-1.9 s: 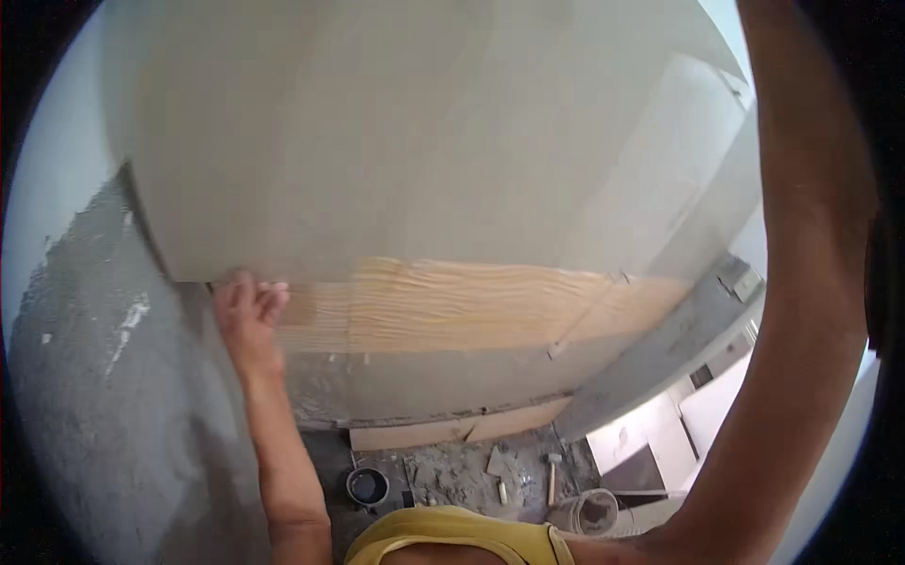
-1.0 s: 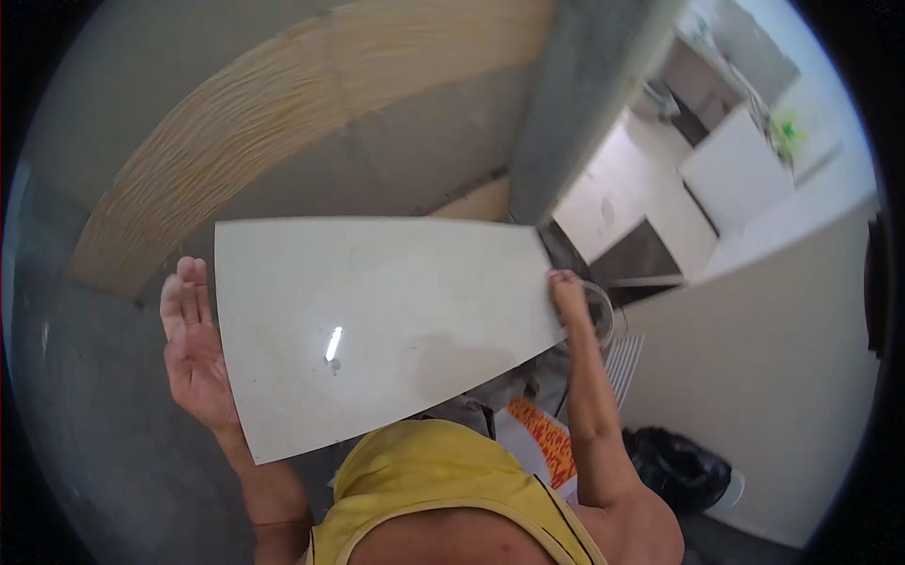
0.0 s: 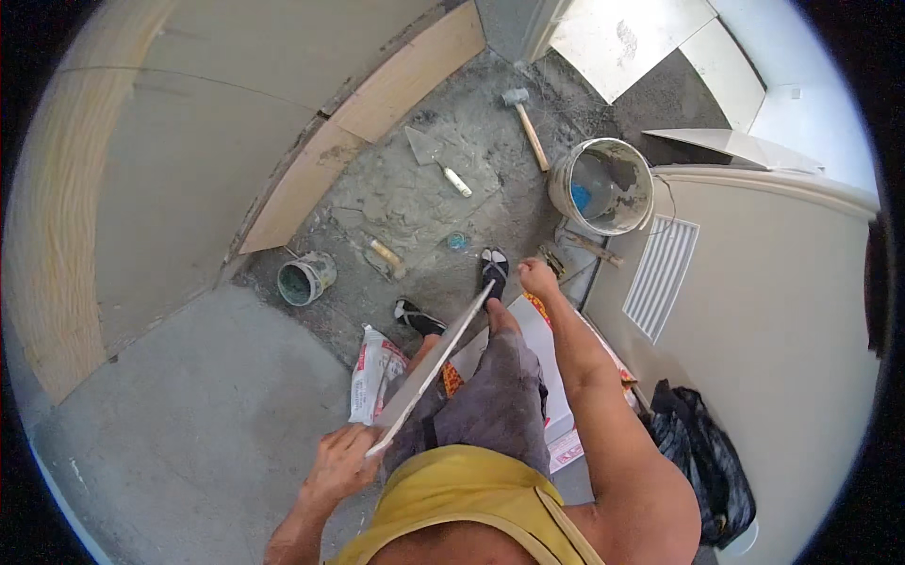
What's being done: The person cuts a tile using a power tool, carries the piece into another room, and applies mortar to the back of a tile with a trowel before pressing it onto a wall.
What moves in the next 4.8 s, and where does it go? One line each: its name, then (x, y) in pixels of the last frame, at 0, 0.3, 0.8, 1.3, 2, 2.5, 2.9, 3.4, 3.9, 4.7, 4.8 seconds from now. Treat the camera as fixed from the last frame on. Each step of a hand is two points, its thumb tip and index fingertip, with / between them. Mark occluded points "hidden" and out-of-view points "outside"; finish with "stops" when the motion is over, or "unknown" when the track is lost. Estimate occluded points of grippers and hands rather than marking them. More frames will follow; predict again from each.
large beige ceramic tile: (431, 370) (435, 321) (422, 318) (423, 313) (416, 304) (409, 307) (409, 304) (401, 306) (394, 328) (340, 346) (340, 346)
pointed trowel with pale handle: (438, 162) (438, 162) (438, 162) (440, 167) (445, 329) (454, 301) (465, 286) (452, 280) (442, 295) (362, 368) (362, 361)
left hand: (385, 447)/(377, 437) (403, 396)/(403, 381) (403, 383)/(405, 367) (412, 379)/(407, 357) (405, 337)/(398, 342) (394, 349)/(386, 354) (394, 349)/(385, 354) (390, 342)/(381, 345) (382, 364)/(370, 362) (323, 374)/(317, 369) (323, 373)/(314, 367)
right hand: (520, 266)/(521, 266) (536, 278)/(539, 277) (469, 211)/(476, 211) (449, 180)/(455, 170) (477, 371)/(475, 340) (479, 327)/(478, 314) (482, 318)/(484, 308) (465, 313)/(473, 301) (448, 333)/(457, 318) (390, 394)/(400, 376) (385, 389)/(394, 372)

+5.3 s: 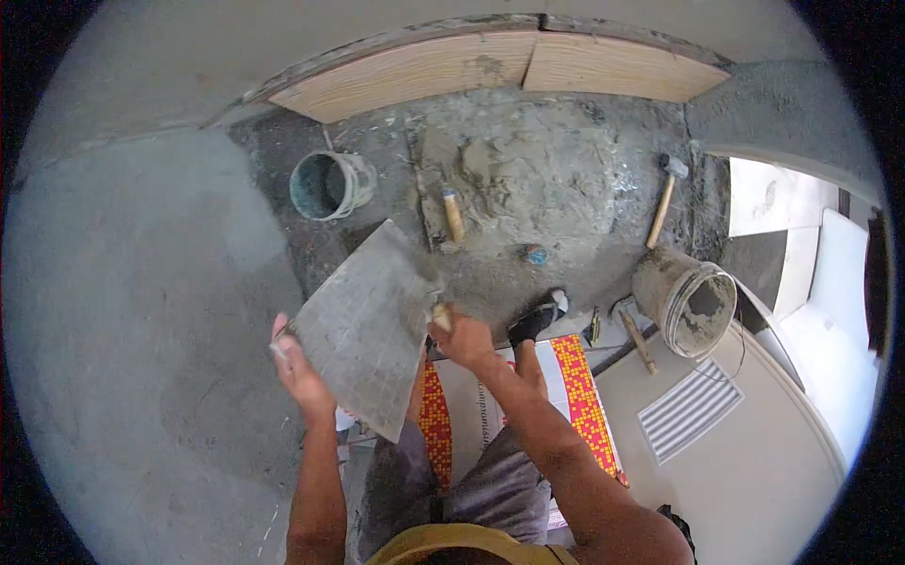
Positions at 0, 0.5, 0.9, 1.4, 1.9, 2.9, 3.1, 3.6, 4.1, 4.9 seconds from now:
large beige ceramic tile: (368, 325) (381, 314) (373, 323) (371, 314) (331, 309) (375, 311) (365, 314) (367, 318) (379, 317) (374, 316)
pointed trowel with pale handle: (431, 294) (550, 228) (569, 248) (580, 195) (580, 195) (580, 195) (580, 195) (580, 191) (583, 255) (544, 212)
blue plastic scoop: hidden hidden hidden hidden hidden (559, 210) (644, 267) hidden hidden hidden
left hand: (290, 338)/(287, 315) (289, 334)/(279, 317) (273, 343)/(262, 330) (263, 339)/(247, 327) (215, 333)/(206, 332) (271, 326)/(266, 323) (260, 338)/(264, 333) (255, 345)/(255, 332) (258, 354)/(264, 335) (263, 355)/(271, 338)
right hand: (435, 328)/(454, 308) (554, 247)/(562, 252) (564, 265)/(564, 277) (651, 274)/(658, 263) (650, 277)/(654, 278) (575, 204)/(575, 193) (653, 264)/(659, 259) (586, 214)/(593, 211) (563, 269)/(571, 263) (536, 234)/(548, 232)

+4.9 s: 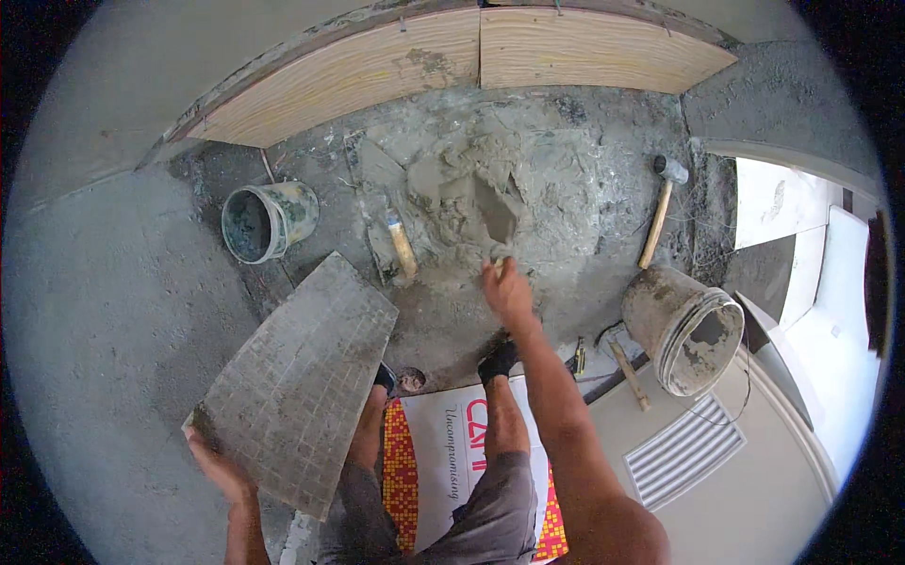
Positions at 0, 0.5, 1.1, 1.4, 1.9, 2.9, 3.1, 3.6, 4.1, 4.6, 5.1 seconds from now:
large beige ceramic tile: (300, 381) (301, 382) (296, 390) (299, 401) (273, 409) (305, 289) (306, 292) (314, 282) (325, 276) (324, 280) (313, 283)
pointed trowel with pale handle: (498, 240) (536, 259) (495, 232) (507, 238) (440, 306) (280, 288) (285, 289) (277, 273) (280, 255) (289, 285) (263, 309)
left hand: (187, 433)/(199, 410) (188, 434)/(199, 409) (216, 447)/(223, 434) (261, 488)/(255, 473) (245, 511)/(244, 490) (305, 389)/(307, 383) (301, 387)/(307, 383) (303, 387)/(312, 382) (307, 383)/(316, 374) (304, 385)/(311, 379) (303, 387)/(311, 380)
right hand: (490, 266)/(506, 262) (527, 284)/(539, 286) (494, 255)/(498, 256) (508, 276)/(514, 277) (476, 345)/(485, 336) (321, 320)/(334, 284) (311, 297)/(329, 254) (294, 286)/(328, 244) (294, 256)/(334, 255) (301, 291)/(348, 279) (274, 307)/(310, 305)

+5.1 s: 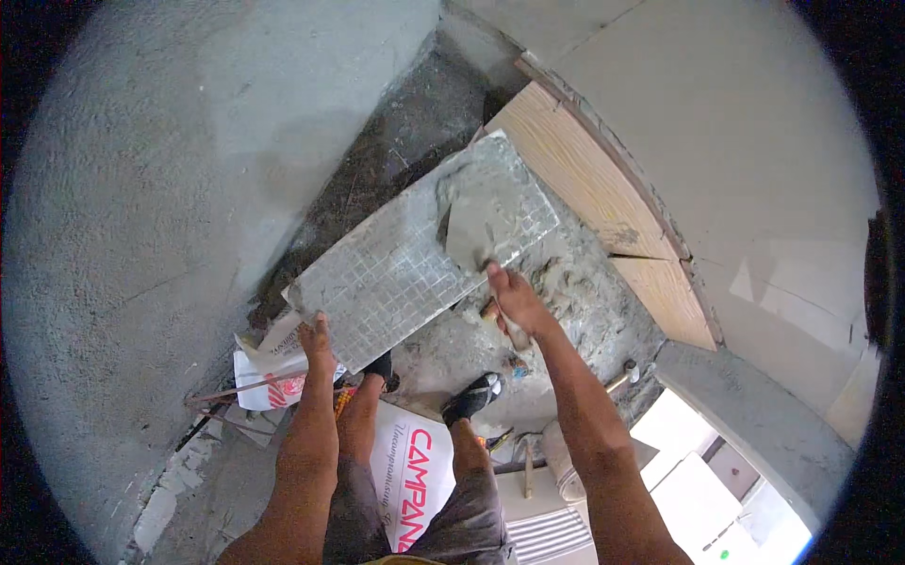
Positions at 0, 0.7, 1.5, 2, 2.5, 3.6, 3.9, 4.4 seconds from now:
large beige ceramic tile: (424, 247) (421, 254) (430, 236) (467, 236) (439, 224) (425, 242) (425, 238) (433, 241)
pointed trowel with pale handle: (481, 257) (466, 306) (507, 270) (544, 276) (530, 300) (545, 246) (539, 243) (462, 307)
left hand: (317, 313)/(312, 308) (319, 312)/(313, 308) (344, 282)/(330, 285) (362, 301)/(348, 302) (344, 291)/(342, 287) (327, 305)/(314, 303) (322, 305)/(304, 307) (343, 309)/(325, 304)
right hand: (495, 268)/(495, 288) (483, 321)/(478, 332) (519, 293)/(540, 285) (537, 325)/(542, 317) (540, 327)/(550, 318) (557, 270)/(568, 268) (550, 262)/(557, 262) (474, 330)/(476, 338)

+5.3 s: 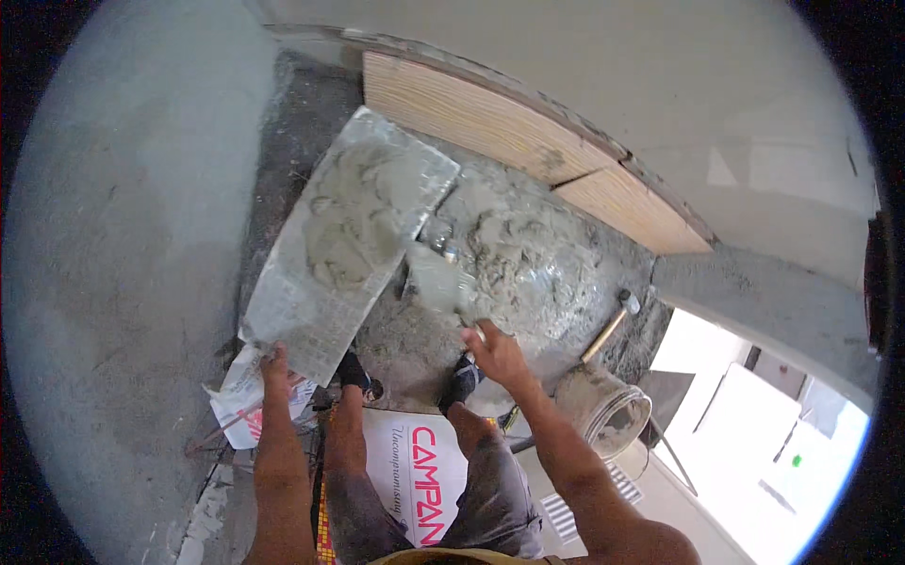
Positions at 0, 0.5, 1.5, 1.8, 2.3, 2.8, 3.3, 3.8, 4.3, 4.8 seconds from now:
large beige ceramic tile: (346, 240) (344, 236) (365, 235) (374, 243) (369, 252) (377, 252) (380, 248) stops
pointed trowel with pale handle: (455, 304) (545, 315) (555, 321) (505, 322) (360, 306) (380, 299) (367, 329) (405, 275) (363, 313) (384, 279)
left hand: (297, 345)/(290, 345) (288, 337)/(292, 345) (290, 338)/(298, 339) (288, 339)/(307, 334) (280, 341)/(310, 328) stops
right hand: (479, 333)/(491, 326) (542, 333)/(548, 336) (557, 343)/(554, 353) (519, 348)/(526, 341) (387, 327)/(384, 301) (396, 315)/(418, 300) (377, 340)/(396, 324) (434, 285)/(455, 269) (375, 326)/(380, 346) (398, 294)/(414, 271)

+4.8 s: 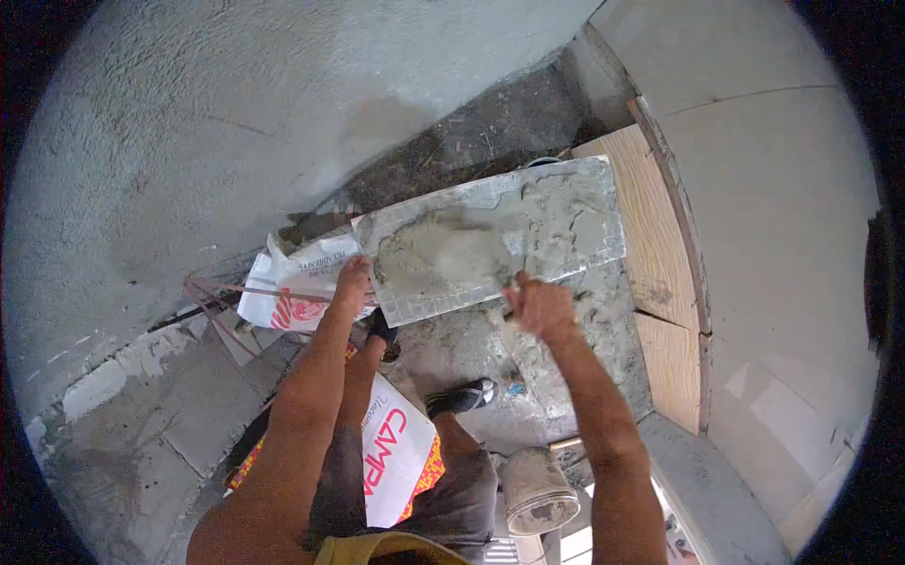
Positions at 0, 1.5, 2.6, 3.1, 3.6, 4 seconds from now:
pointed trowel with pale handle: (495, 271) (474, 310) (534, 284) (540, 280) (509, 269) (526, 300)
right hand: (503, 295)/(520, 285) (498, 331)/(512, 321) (540, 300)/(551, 300) (542, 300)/(545, 308) (511, 289)/(523, 294) (534, 322)/(523, 338)

